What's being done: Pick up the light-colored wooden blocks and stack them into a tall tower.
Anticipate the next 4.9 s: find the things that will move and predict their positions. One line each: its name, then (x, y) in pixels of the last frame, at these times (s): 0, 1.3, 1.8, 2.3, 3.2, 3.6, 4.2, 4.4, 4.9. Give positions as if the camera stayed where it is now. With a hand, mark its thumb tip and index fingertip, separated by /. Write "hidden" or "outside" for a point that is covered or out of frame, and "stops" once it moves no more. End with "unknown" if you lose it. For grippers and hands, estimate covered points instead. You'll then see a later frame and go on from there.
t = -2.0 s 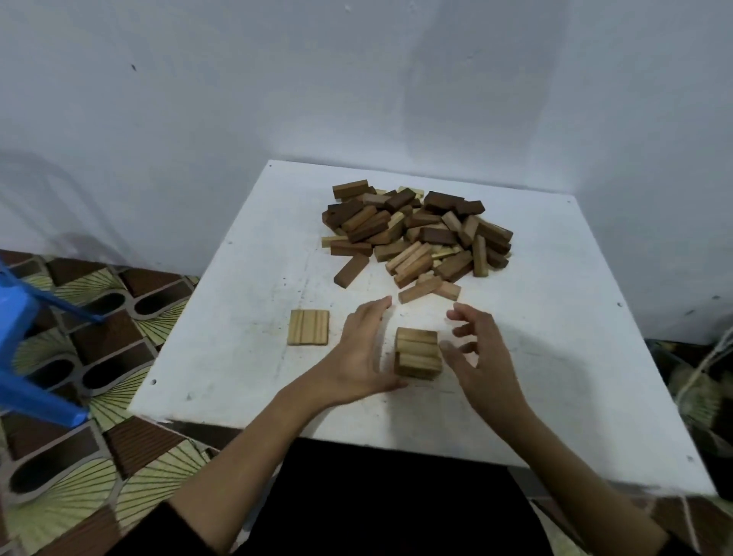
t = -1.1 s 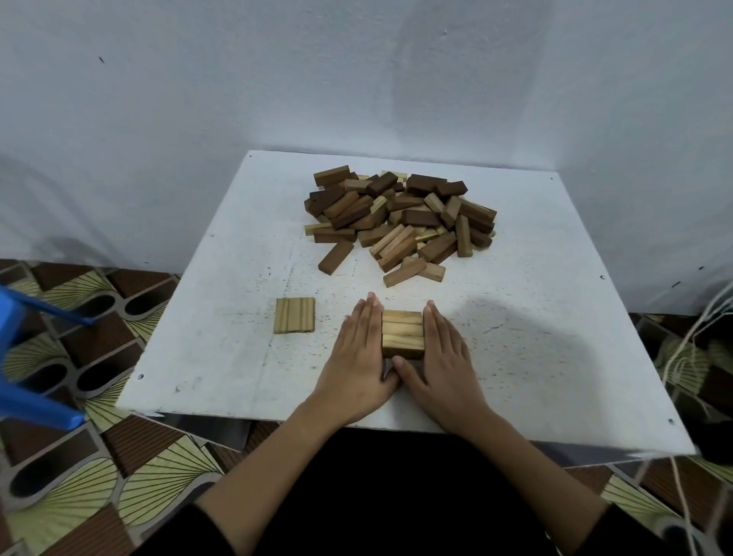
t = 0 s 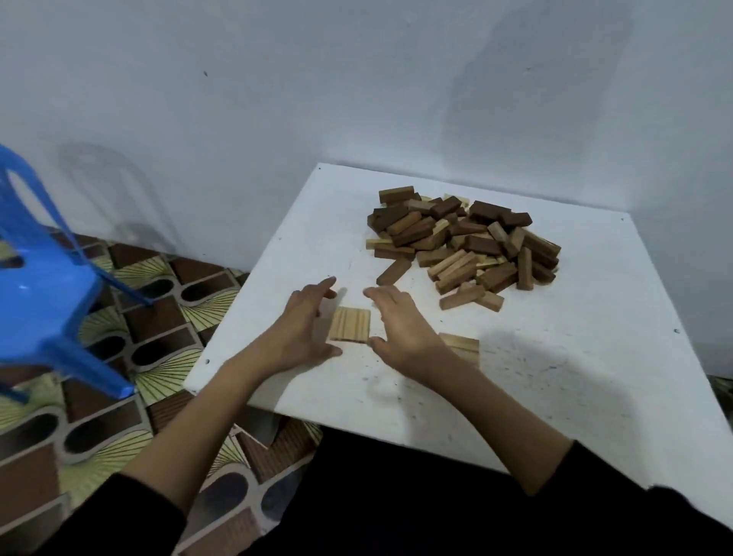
row of three light wooden blocks: (349, 324) (435, 317) (462, 349) stops
left hand: (345, 351)/(336, 274) (437, 339)/(443, 258) (466, 368)/(483, 290) (469, 378)/(473, 296) (464, 381)/(453, 291) (458, 388)/(436, 302) (457, 390)/(441, 310) (456, 391)/(440, 310) (462, 392)/(435, 311)
right hand: (368, 332)/(363, 285) (429, 337)/(440, 276) (450, 362)/(464, 308) (447, 370)/(468, 308) (445, 378)/(467, 305) (442, 382)/(486, 319) (441, 385)/(484, 318) (440, 387)/(482, 320) (435, 384)/(485, 320)

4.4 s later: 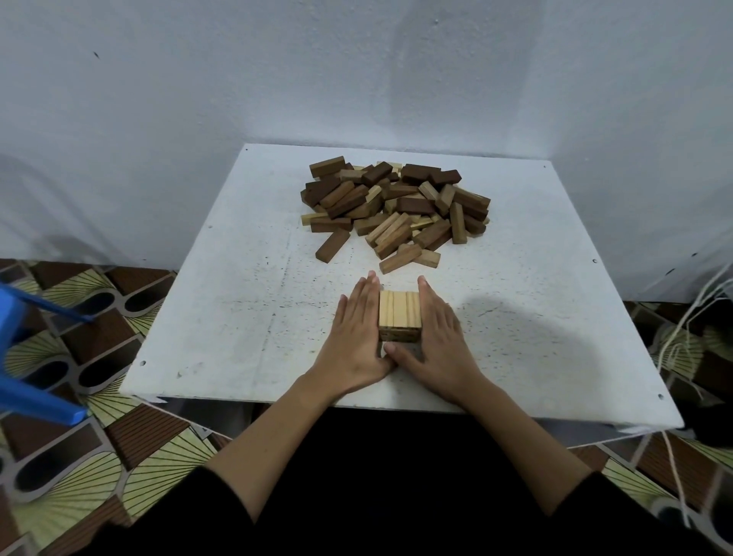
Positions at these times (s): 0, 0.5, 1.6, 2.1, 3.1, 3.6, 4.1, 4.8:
left hand: (401, 347)/(378, 274) (406, 347)/(375, 275) (406, 332)/(393, 253) (401, 338)/(378, 260) (391, 352)/(375, 277) (353, 228)/(370, 210) (373, 190)/(368, 186) (354, 140)/(359, 146)
right hand: (382, 345)/(419, 276) (379, 344)/(422, 276) (390, 331)/(403, 260) (393, 336)/(416, 267) (385, 341)/(418, 280) (437, 224)/(431, 204) (412, 188)/(393, 183) (393, 153)/(383, 150)

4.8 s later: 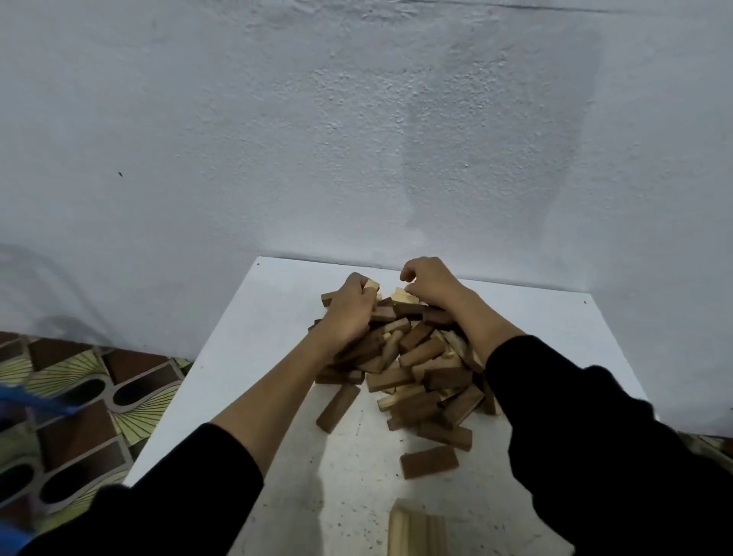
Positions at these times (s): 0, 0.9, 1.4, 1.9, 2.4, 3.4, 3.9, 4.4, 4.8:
row of three light wooden blocks: hidden (363, 259) (328, 378) (287, 472) (291, 474) (287, 455) stops
left hand: (371, 283)/(376, 291) (360, 262)/(370, 267) (297, 367)/(323, 378) (273, 463)/(262, 460) (273, 486)/(277, 427) (289, 475)/(270, 410) (293, 477)/(272, 412) (294, 478)/(270, 410) (293, 476)/(265, 409)
right hand: (413, 287)/(403, 279) (365, 259)/(377, 250) (334, 379)/(333, 345) (310, 449)/(311, 429) (327, 474)/(310, 444) (317, 483)/(325, 435) (316, 487)/(325, 440) (313, 485)/(322, 440) (314, 477)/(322, 432)

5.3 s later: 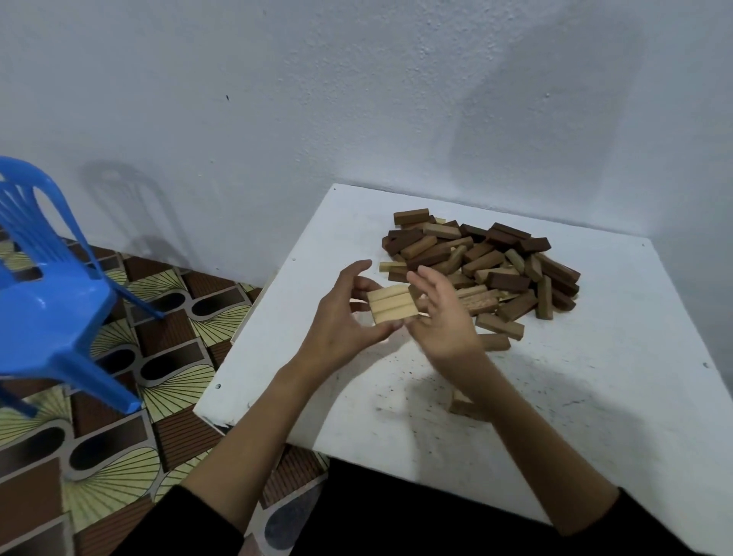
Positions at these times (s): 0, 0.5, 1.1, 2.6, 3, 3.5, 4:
row of three light wooden blocks: (393, 304) (486, 369) (483, 377) stops
left hand: (398, 324)/(375, 263) (495, 391)/(484, 317) (490, 411)/(478, 329) (484, 417)/(457, 332) (479, 405)/(459, 337) (474, 406)/(456, 340) (480, 410)/(454, 342)
right hand: (407, 320)/(414, 266) (479, 388)/(500, 321) (478, 406)/(500, 333) (469, 408)/(509, 338) (473, 404)/(504, 348) stops

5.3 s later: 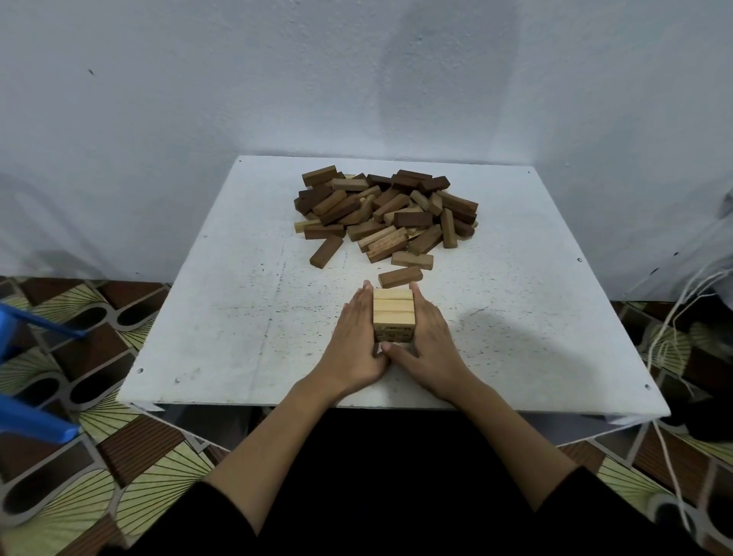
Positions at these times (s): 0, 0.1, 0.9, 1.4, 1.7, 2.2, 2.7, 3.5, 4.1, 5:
left hand: (393, 345)/(372, 283) (394, 345)/(372, 284) (396, 336)/(380, 259) (394, 333)/(381, 255) (396, 334)/(382, 256) (395, 332)/(383, 253) (394, 332)/(382, 251) (403, 337)/(370, 269) (397, 341)/(370, 274) (401, 343)/(368, 275)
right hand: (377, 340)/(409, 282) (377, 339)/(409, 283) (386, 333)/(396, 257) (386, 330)/(392, 254) (382, 332)/(392, 255) (385, 331)/(395, 254) (386, 332)/(393, 252) (375, 333)/(412, 269) (378, 331)/(412, 276) (380, 333)/(413, 277)

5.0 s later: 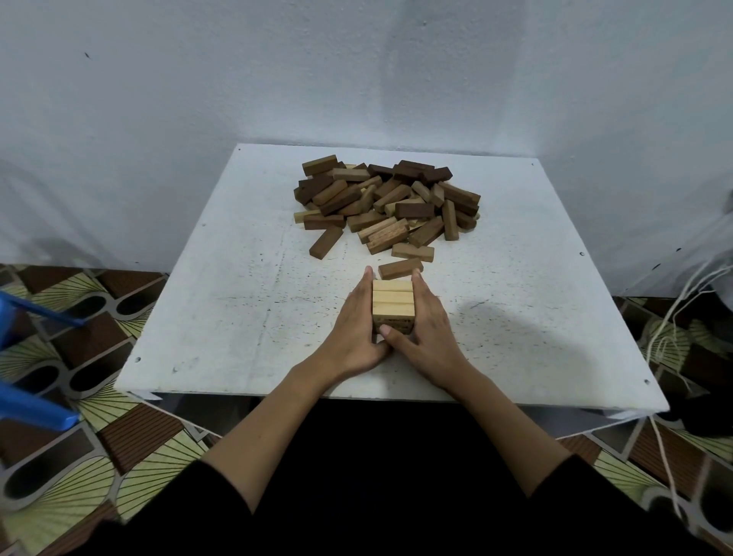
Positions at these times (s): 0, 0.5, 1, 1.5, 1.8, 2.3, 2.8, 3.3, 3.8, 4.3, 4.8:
left hand: (400, 336)/(367, 267) (399, 336)/(367, 263) (398, 337)/(368, 264) (391, 329)/(366, 254) (392, 326)/(374, 251) (390, 326)/(374, 250) (359, 322)/(353, 246) (353, 216)/(361, 205) (403, 213)/(396, 199) (382, 190)/(381, 185) (345, 196)/(338, 193)
right hand: (379, 325)/(414, 269) (391, 316)/(414, 268) (392, 314)/(414, 267) (394, 332)/(420, 254) (388, 324)/(404, 250) (388, 323)/(400, 251) (408, 282)/(418, 234) (423, 211)/(413, 196) (436, 207)/(429, 210) (443, 211)/(429, 214) (400, 214)/(403, 197)

